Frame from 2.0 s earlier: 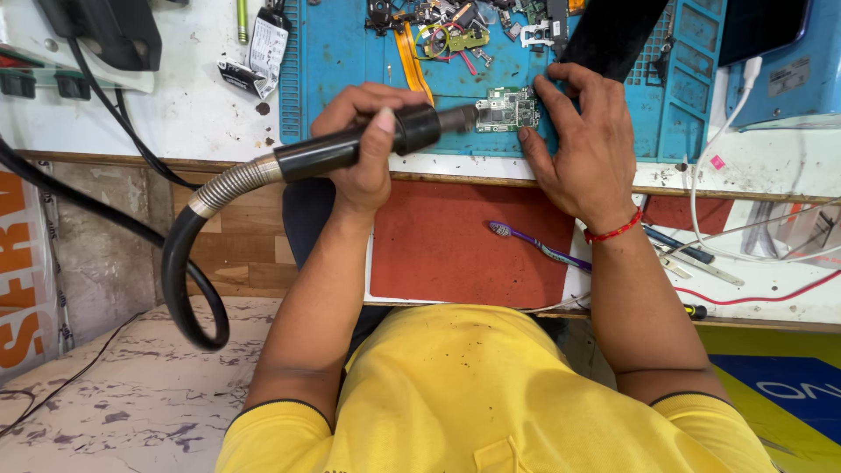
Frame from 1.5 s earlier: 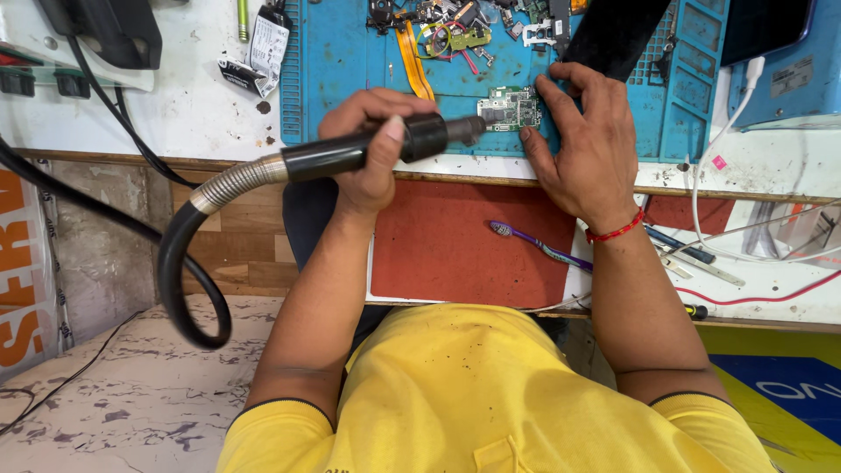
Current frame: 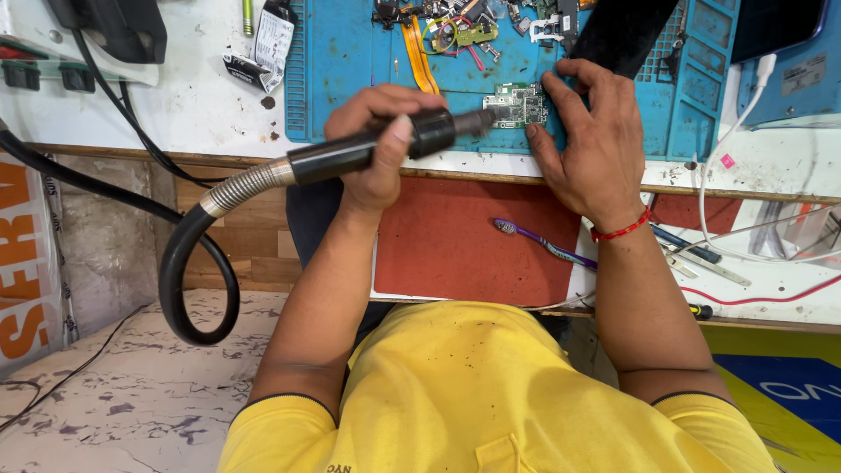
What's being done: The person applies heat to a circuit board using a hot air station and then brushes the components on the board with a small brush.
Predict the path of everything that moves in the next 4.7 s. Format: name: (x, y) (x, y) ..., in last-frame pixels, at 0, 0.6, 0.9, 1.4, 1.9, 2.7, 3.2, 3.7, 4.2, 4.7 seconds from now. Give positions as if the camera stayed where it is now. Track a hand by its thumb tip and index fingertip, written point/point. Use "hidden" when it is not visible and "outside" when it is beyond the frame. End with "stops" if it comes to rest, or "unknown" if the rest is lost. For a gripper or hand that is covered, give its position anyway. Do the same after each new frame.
left hand: (405, 122)/(413, 115) (404, 120)/(412, 116) (396, 118)/(403, 114) (379, 108)/(388, 110) (380, 109)/(390, 111) (381, 130)/(392, 122) (385, 127)/(397, 122) (403, 122)/(409, 110) (391, 132)/(403, 126) (404, 129)/(410, 119)

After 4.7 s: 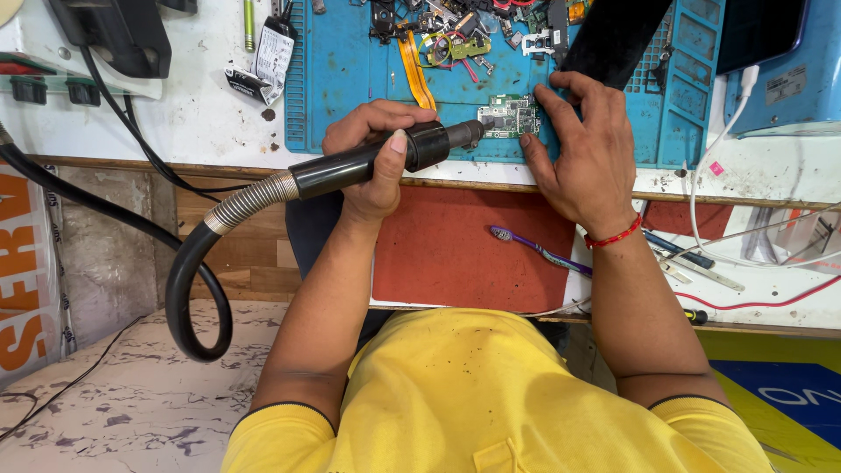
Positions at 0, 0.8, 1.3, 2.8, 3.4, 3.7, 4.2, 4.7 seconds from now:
left hand: (402, 138)/(408, 128) (406, 134)/(411, 122) (398, 141)/(405, 133) (385, 128)/(394, 123) (386, 124)/(398, 123) (388, 128)/(397, 123) (394, 134)/(402, 127) (400, 140)/(407, 132)

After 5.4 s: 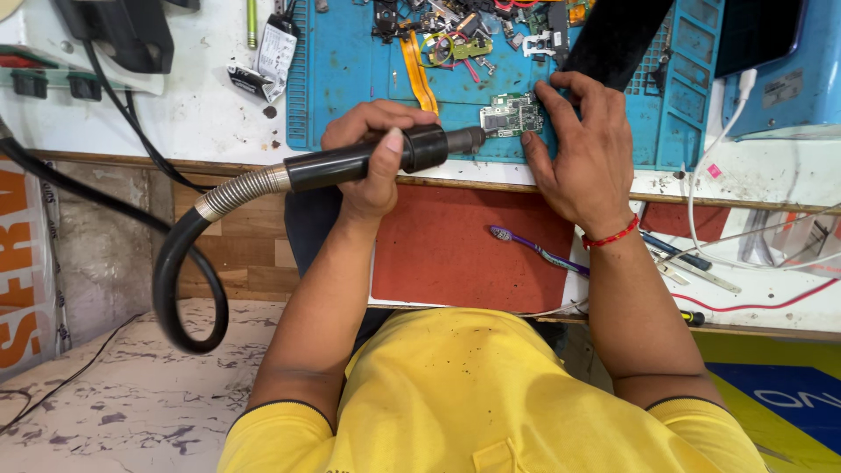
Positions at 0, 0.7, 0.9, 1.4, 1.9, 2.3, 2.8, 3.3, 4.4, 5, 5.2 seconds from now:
left hand: (396, 135)/(404, 131) (382, 125)/(392, 123) (390, 129)/(400, 127) (388, 122)/(398, 123) (381, 120)/(391, 118) (394, 129)/(402, 124) (379, 124)/(392, 121) (380, 124)/(391, 125) (370, 123)/(379, 117) (390, 147)/(395, 137) (385, 136)/(394, 131)
right hand: (527, 137)/(540, 86) (526, 139)/(539, 87) (525, 139)/(538, 89) (526, 139)/(539, 89) (525, 140)/(538, 89) (524, 140)/(537, 90) (526, 140)/(540, 89) (525, 140)/(539, 92) (513, 145)/(525, 96) (525, 141)/(552, 92) (526, 143)/(543, 96)

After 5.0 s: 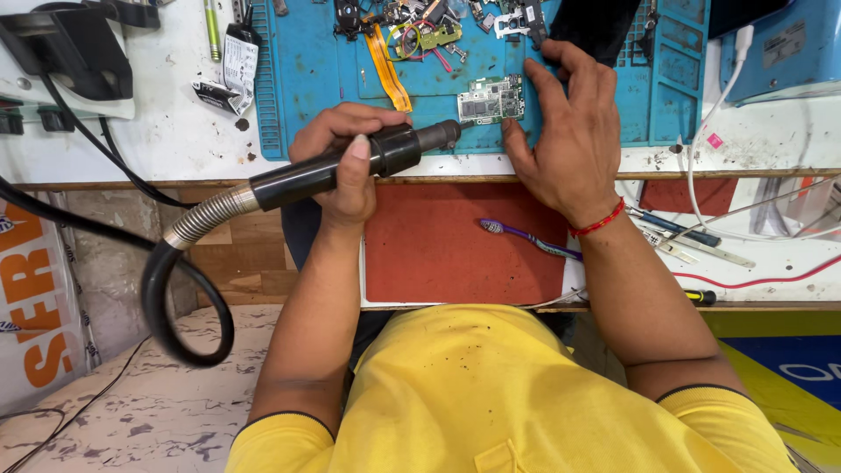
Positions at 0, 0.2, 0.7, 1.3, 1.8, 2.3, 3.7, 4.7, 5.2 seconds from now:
black hot air gun: (321, 173) (317, 169) (322, 169) (319, 166) (325, 169) (322, 170) (294, 171) (309, 157) (327, 161)
left hand: (361, 142)/(368, 131) (355, 131)/(367, 125) (361, 135)/(371, 125) (356, 130)/(368, 124) (365, 135)/(376, 129) (357, 134)/(370, 128) (326, 134)/(342, 129) (350, 119)/(361, 115) (376, 132)/(381, 120)
right hand: (509, 123)/(532, 69) (510, 125)/(522, 74) (510, 122)/(521, 72) (510, 125)/(512, 72) stops

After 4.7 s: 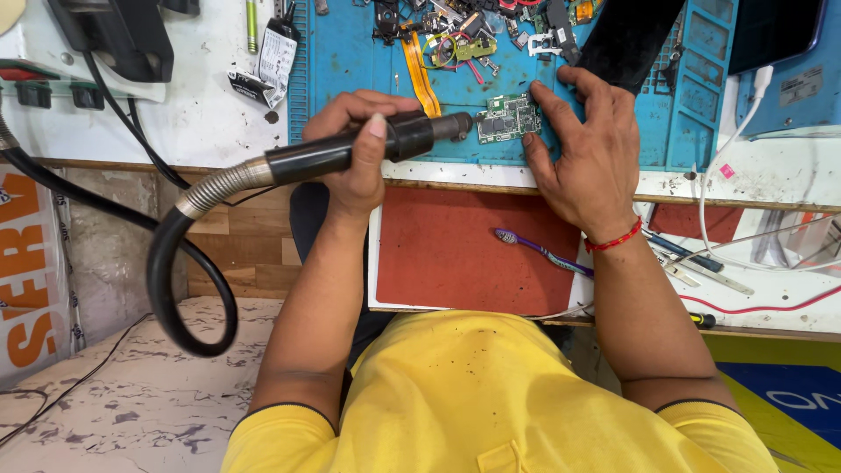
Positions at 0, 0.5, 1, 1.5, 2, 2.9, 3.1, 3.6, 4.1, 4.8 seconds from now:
black hot air gun: (334, 154) (351, 159) (337, 163) (339, 161) (340, 162) (335, 161) (334, 161) (340, 166) (317, 178) (96, 97)
left hand: (378, 119)/(387, 116) (403, 134)/(407, 122) (386, 131)/(392, 122) (387, 133)/(392, 122) (389, 133)/(397, 121) (378, 131)/(387, 122) (376, 130)/(387, 125) (388, 138)/(395, 129) (338, 165)/(312, 138) (76, 96)/(75, 63)

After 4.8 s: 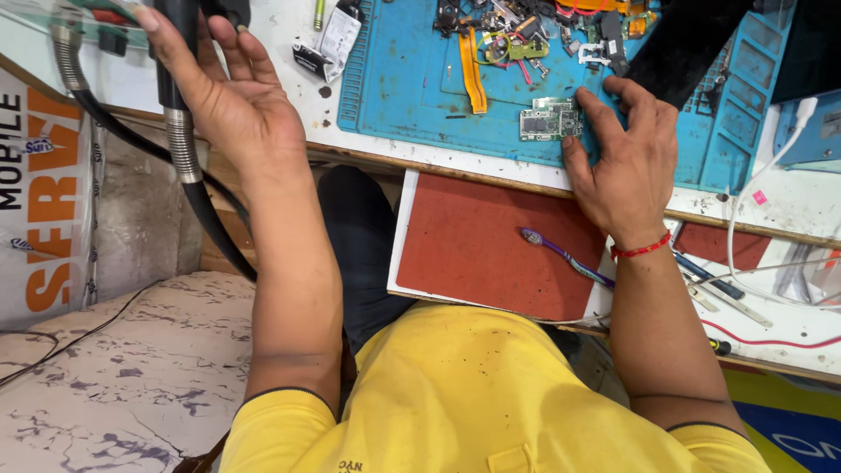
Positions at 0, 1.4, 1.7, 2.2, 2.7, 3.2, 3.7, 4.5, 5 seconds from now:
black hot air gun: (176, 46) (234, 44) stops
small green circuit board: (551, 121) (559, 126) (559, 126) (559, 126) (559, 126) (559, 126) (550, 127) (560, 131) (528, 115)
purple toothbrush: (569, 259) (569, 259) (575, 260) (625, 109) (678, 145) (655, 148) (598, 202) (565, 193) (563, 188)
left hand: (157, 42)/(155, 13) (344, 368)/(336, 365) (343, 375)/(335, 374) (333, 359)/(323, 360) (349, 326)/(336, 328) (536, 159)/(528, 110) (545, 152)/(538, 102) (530, 165)/(541, 118) (507, 131)/(506, 109)
right hand: (569, 141)/(584, 100) (570, 251)/(590, 240) (568, 265)/(573, 255) (593, 136)/(618, 91) (637, 137)/(666, 111) (627, 126)/(646, 118) (592, 187)/(595, 153) (560, 197)/(544, 140) (562, 196)/(551, 149)

